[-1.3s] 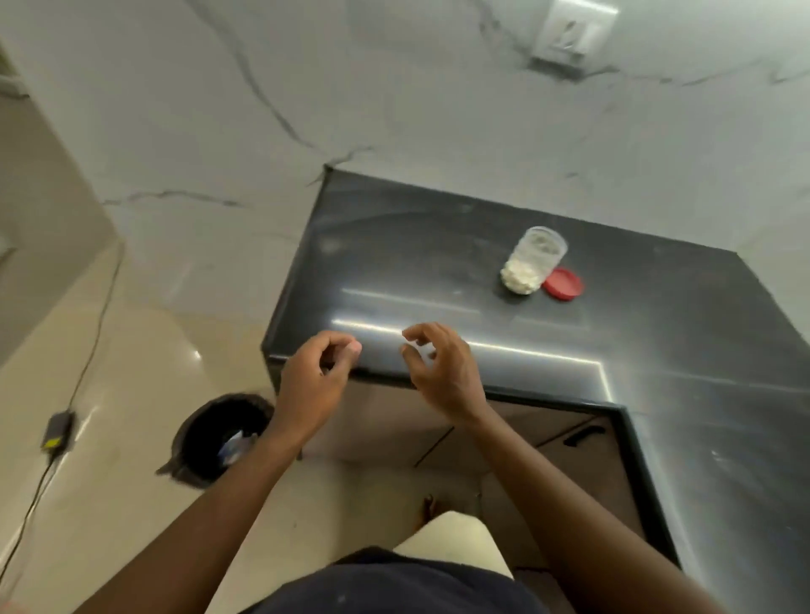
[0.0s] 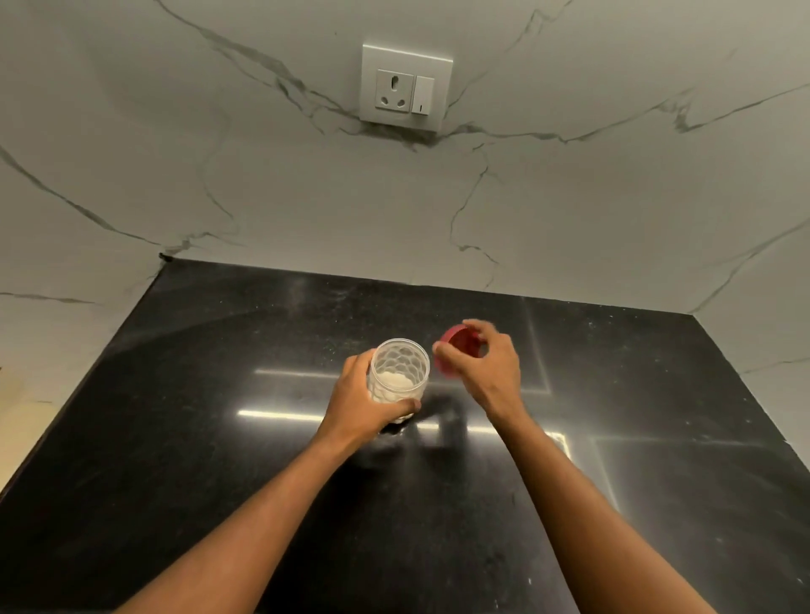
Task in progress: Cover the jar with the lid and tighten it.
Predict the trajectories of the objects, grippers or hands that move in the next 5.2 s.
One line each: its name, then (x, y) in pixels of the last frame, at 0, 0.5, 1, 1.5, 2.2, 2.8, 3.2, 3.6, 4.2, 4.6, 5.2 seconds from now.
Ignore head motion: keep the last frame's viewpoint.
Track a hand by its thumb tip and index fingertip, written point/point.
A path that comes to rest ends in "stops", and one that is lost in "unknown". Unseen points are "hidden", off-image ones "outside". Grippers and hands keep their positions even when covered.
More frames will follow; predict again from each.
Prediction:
clear plastic jar with white contents: (399, 377) (388, 383) (391, 387) (390, 391) (391, 395) (387, 396) (388, 396) (389, 397) (390, 398) (387, 395) (395, 398)
red round jar lid: (458, 348) (402, 358) (395, 355) (394, 359) (393, 365) (391, 368) (391, 365) (393, 367) (393, 363) (392, 364) (398, 367)
left hand: (422, 407)/(389, 353) (416, 407)/(392, 351) (419, 406)/(392, 353) (420, 406)/(393, 351) (418, 407)/(391, 353) (417, 408)/(390, 351) (415, 411)/(391, 358) (417, 409)/(388, 356) (415, 413)/(384, 358) (414, 414)/(381, 359) (399, 418)/(377, 358)
right hand: (438, 347)/(464, 323) (388, 389)/(392, 342) (363, 363)/(409, 347) (376, 374)/(387, 340) (375, 364)/(404, 344) (386, 380)/(372, 348) (372, 376)/(383, 339) (371, 347)/(428, 364) (365, 383)/(407, 341) (377, 394)/(396, 336) (378, 415)/(414, 354)

